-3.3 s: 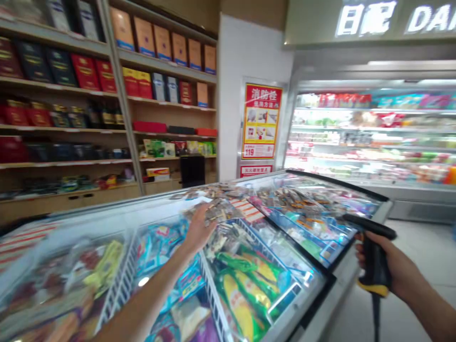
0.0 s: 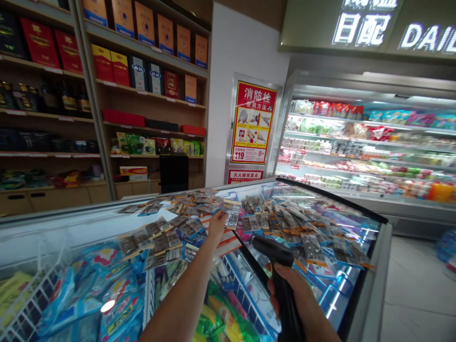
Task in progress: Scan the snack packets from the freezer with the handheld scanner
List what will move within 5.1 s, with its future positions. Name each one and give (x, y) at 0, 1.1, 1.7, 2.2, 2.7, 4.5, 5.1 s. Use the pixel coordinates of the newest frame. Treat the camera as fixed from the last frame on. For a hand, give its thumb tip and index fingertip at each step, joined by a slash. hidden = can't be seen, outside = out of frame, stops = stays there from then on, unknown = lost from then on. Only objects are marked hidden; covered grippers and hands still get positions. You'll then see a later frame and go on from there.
black and yellow handheld barcode scanner: (283, 288) (302, 291) (307, 272) (311, 283) (288, 284) (369, 253) (319, 245)
small clear snack packet with orange trim: (232, 217) (234, 215) (234, 216) (234, 215) (232, 213) (249, 215) hidden
left hand: (229, 215)/(230, 213) (232, 211)/(229, 212) (232, 213)/(231, 213) (232, 212)/(230, 212) (231, 210)/(229, 211) (253, 221)/(247, 210) (187, 225)/(184, 216)
right hand: (275, 261)/(268, 271) (285, 259)/(280, 271) (287, 238)/(286, 255) (290, 245)/(287, 261) (275, 253)/(273, 265) (370, 238)/(364, 237) (322, 237)/(315, 233)

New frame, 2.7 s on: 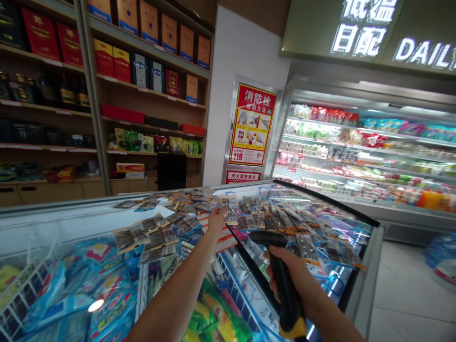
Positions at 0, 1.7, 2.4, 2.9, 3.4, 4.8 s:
black and yellow handheld barcode scanner: (282, 278) (360, 252) (313, 243) (314, 251) (304, 258) (284, 280)
small clear snack packet with orange trim: (229, 211) (246, 213) hidden hidden hidden hidden
small clear snack packet with blue trim: hidden hidden hidden hidden (207, 225) (232, 207)
left hand: (228, 207)/(226, 209) (250, 219)/(244, 209) (184, 221)/(181, 212) (207, 229)/(206, 229) (213, 229)/(207, 225) (228, 208)/(227, 207)
right hand: (271, 248)/(268, 260) (362, 237)/(356, 236) (316, 235)/(310, 232) (315, 239)/(309, 234) (306, 245)/(296, 238) (273, 254)/(270, 263)

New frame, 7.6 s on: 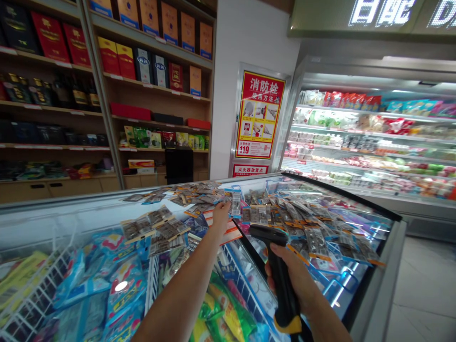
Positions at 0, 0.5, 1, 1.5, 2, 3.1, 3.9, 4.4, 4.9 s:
black and yellow handheld barcode scanner: (279, 274) (281, 272) (285, 272) (280, 273) (282, 272) (286, 273) (286, 274) (310, 255) (309, 253)
small clear snack packet with blue trim: (234, 203) (234, 203) (241, 202) (243, 205) (245, 206) (242, 208) (241, 208) (242, 204) (243, 201)
left hand: (232, 200)/(230, 206) (231, 200)/(230, 206) (237, 200)/(235, 206) (240, 204)/(238, 205) stops
right hand: (270, 243)/(267, 253) (271, 242)/(267, 251) (275, 242)/(271, 250) (273, 243)/(269, 254) (274, 242)/(270, 252) (278, 243)/(272, 253) (277, 244)/(272, 254) (307, 234)/(302, 240) (305, 233)/(302, 239)

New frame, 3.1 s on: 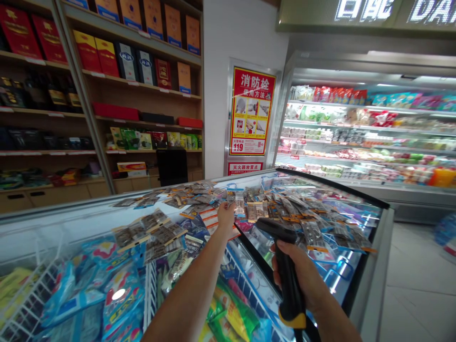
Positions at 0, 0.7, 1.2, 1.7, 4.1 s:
black and yellow handheld barcode scanner: (286, 269) (286, 270) (308, 249) (307, 247) (322, 272)
right hand: (277, 240)/(272, 250) (276, 241)/(271, 251) (304, 228)/(300, 234) (302, 228)/(300, 233) (313, 240)/(304, 248)

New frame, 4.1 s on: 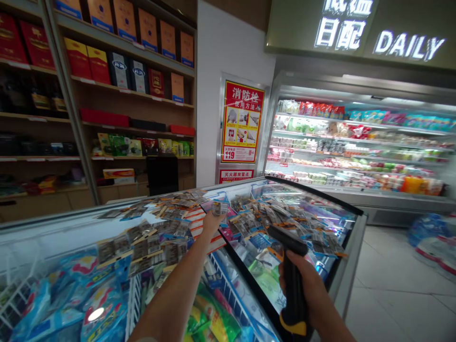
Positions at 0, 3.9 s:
black and yellow handheld barcode scanner: (293, 278) (281, 273)
right hand: (286, 249)/(280, 257) (264, 240)/(265, 257)

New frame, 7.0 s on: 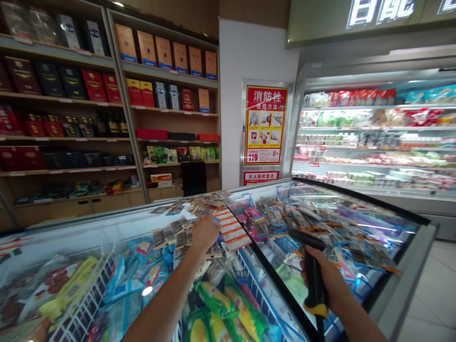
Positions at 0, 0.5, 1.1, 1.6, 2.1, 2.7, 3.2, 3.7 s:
black and yellow handheld barcode scanner: (313, 270) (313, 271) (315, 273) (273, 259) (283, 268) (283, 267) (298, 259) (355, 256)
small clear snack packet with orange trim: hidden hidden (239, 239) (241, 211) (242, 209) (244, 210) (244, 211) (273, 207)
left hand: (220, 224)/(215, 218) (228, 248)/(230, 239) (241, 246)/(236, 237) (244, 210)/(243, 208) (240, 209)/(241, 208) (239, 207)/(243, 209) (239, 207)/(242, 208) (272, 210)/(270, 207)
right hand: (303, 246)/(304, 254) (303, 247)/(302, 255) (304, 246)/(301, 252) (267, 237)/(267, 249) (275, 246)/(272, 258) (276, 245)/(274, 256) (290, 237)/(290, 253) (346, 236)/(348, 241)

